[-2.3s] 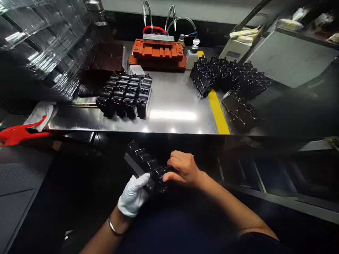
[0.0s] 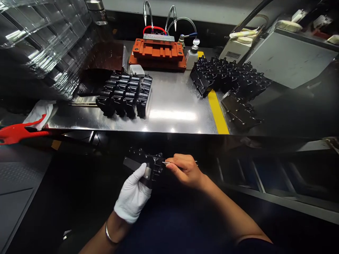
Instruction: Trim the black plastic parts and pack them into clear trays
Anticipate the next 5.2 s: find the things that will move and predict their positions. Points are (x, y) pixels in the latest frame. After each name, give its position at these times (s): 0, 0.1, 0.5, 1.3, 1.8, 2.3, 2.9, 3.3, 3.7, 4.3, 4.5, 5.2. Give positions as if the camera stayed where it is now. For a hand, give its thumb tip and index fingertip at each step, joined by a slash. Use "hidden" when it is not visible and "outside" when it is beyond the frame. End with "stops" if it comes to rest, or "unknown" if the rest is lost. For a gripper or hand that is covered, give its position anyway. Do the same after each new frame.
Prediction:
black scalloped plastic housing: (144, 165) (143, 166) (141, 164) (123, 163) (132, 166) (136, 165) (143, 166) (141, 165) (136, 168) (132, 166) (147, 170) (152, 168)
slim metal trimming knife: (179, 163) (179, 162) (170, 160) (166, 170) (176, 157) (176, 158) (172, 166) (168, 160) (176, 159) (187, 180) (189, 157) (189, 159)
left hand: (144, 168)/(153, 156) (145, 168)/(153, 156) (142, 170)/(147, 159) (143, 176)/(136, 165) (146, 169)/(145, 168) (142, 169)/(141, 169) (143, 172)/(146, 162) (143, 170)/(147, 159) (148, 174)/(147, 177) (147, 169)/(148, 171) (152, 171)/(155, 171) (155, 169)/(154, 174)
right hand: (167, 165)/(163, 167) (167, 163)/(163, 165) (165, 156)/(161, 158) (162, 168)/(164, 180) (173, 157)/(170, 157) (174, 159)/(172, 166) (166, 167)/(161, 163) (163, 161)/(158, 159) (171, 158)/(169, 161) (171, 196)/(177, 196) (166, 199)/(177, 175) (165, 191)/(181, 176)

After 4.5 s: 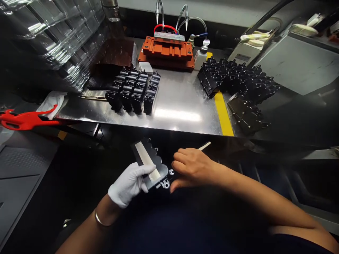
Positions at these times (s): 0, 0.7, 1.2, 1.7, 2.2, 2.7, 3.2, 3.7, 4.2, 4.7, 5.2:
black scalloped plastic housing: (151, 164) (156, 163) (162, 164) (156, 177) (163, 184) (160, 183) (161, 184) (161, 181) (162, 184) (161, 176) (162, 168)
slim metal trimming knife: (193, 155) (193, 156) (188, 169) (181, 157) (178, 171) (173, 167) (175, 174) (179, 170) (183, 174) (186, 167) (180, 171)
left hand: (156, 165)/(158, 165) (159, 164)/(158, 169) (154, 158)/(160, 163) (154, 157)/(151, 168) (163, 169)/(156, 179) (158, 165)/(153, 174) (159, 165)/(154, 174) (159, 163)/(154, 172) (161, 165)/(155, 174) (159, 157)/(154, 167) (158, 150)/(155, 161)
right hand: (169, 192)/(180, 171) (168, 185)/(183, 172) (170, 181)/(165, 158) (172, 160)/(168, 159) (170, 170)/(167, 173) (172, 167)/(178, 179) (172, 173)/(182, 186) (173, 171)/(180, 183) (170, 195)/(179, 187) (167, 181)/(179, 177) (177, 170)/(182, 179)

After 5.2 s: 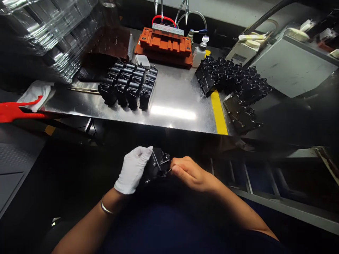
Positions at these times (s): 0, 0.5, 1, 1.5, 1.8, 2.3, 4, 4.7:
black scalloped plastic housing: (157, 166) (155, 170) (155, 168) (160, 169) (158, 168) (152, 167) (160, 85) (160, 85)
black scalloped plastic housing: (206, 82) (206, 82) (206, 82) (206, 82) (206, 82) (206, 82) hidden (172, 143)
slim metal trimming knife: (175, 169) (187, 156) (177, 161) (178, 174) (183, 166) (177, 166) hidden (194, 122)
left hand: (154, 147)/(150, 158) (154, 145)/(150, 158) (153, 145)/(151, 156) (154, 150)/(151, 155) (154, 149)/(150, 154) (146, 139)/(149, 144) (152, 147)/(154, 150) (169, 138)/(170, 137)
right hand: (172, 167)/(177, 176) (172, 154)/(172, 158) (173, 162)/(173, 170) (176, 175)/(181, 187) (166, 186)/(180, 179) (164, 171)/(172, 170) unknown

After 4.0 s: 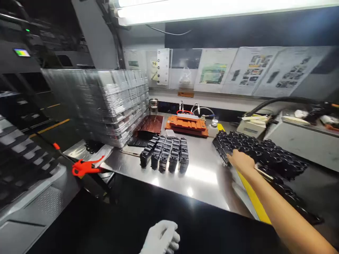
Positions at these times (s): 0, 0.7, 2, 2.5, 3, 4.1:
black scalloped plastic housing: hidden (204, 222) (195, 209) (194, 209) (194, 210) (197, 245)
slim metal trimming knife: hidden (220, 197) (230, 214) (229, 206) (227, 213) hidden
left hand: (178, 224)/(177, 229) (194, 214)/(195, 212) (187, 214)/(182, 199) (187, 214)/(182, 198) (187, 215)/(182, 199) outside/(189, 236)

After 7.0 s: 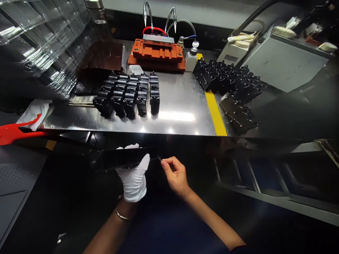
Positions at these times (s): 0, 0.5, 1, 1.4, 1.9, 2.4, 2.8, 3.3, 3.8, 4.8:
black scalloped plastic housing: (126, 159) (114, 151) (130, 158) (144, 154) (158, 174) (146, 189) (146, 189) (154, 177) (157, 163) (153, 165)
slim metal trimming knife: (164, 163) (174, 161) (175, 150) (176, 173) (178, 137) (195, 148) (177, 144) (176, 151) (195, 154) (186, 159)
left hand: (147, 154)/(126, 147) (129, 152)/(117, 142) (140, 158)/(132, 144) (143, 149)/(143, 145) (161, 178)/(162, 158) (148, 187)/(162, 173) (148, 177)/(160, 176) (159, 177)/(162, 165) (158, 175)/(147, 154) (156, 172)/(150, 157)
right hand: (162, 162)/(160, 165) (172, 160)/(170, 163) (172, 153)/(168, 154) (166, 179)/(162, 178) (175, 140)/(174, 141) (181, 163)/(180, 160) (175, 146)/(172, 148) (172, 152)/(174, 162) (175, 166)/(178, 158) (183, 161)/(181, 167)

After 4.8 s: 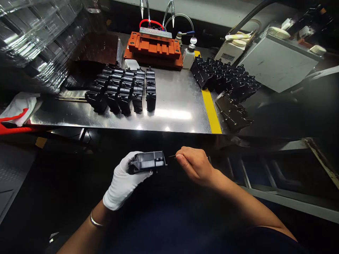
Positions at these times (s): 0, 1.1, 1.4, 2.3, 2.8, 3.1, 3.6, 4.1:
black scalloped plastic housing: (148, 162) (155, 177) (154, 176) (157, 171) (139, 156) (144, 164) stops
slim metal trimming knife: (181, 156) (181, 163) (180, 162) (172, 166) (164, 154) (168, 153) (169, 158) (171, 162)
left hand: (151, 169)/(145, 154) (152, 185)/(154, 171) (152, 183)/(153, 172) (155, 180)/(157, 164) (139, 157)/(142, 150) (141, 163)/(145, 155) (144, 164)/(148, 157) (144, 165)/(148, 159)
right hand: (178, 158)/(176, 164) (168, 202)/(176, 175) (166, 198)/(176, 175) (162, 184)/(163, 171) (165, 157)/(161, 154) (167, 155)/(160, 150) (166, 160)/(166, 161) (169, 165)/(169, 166)

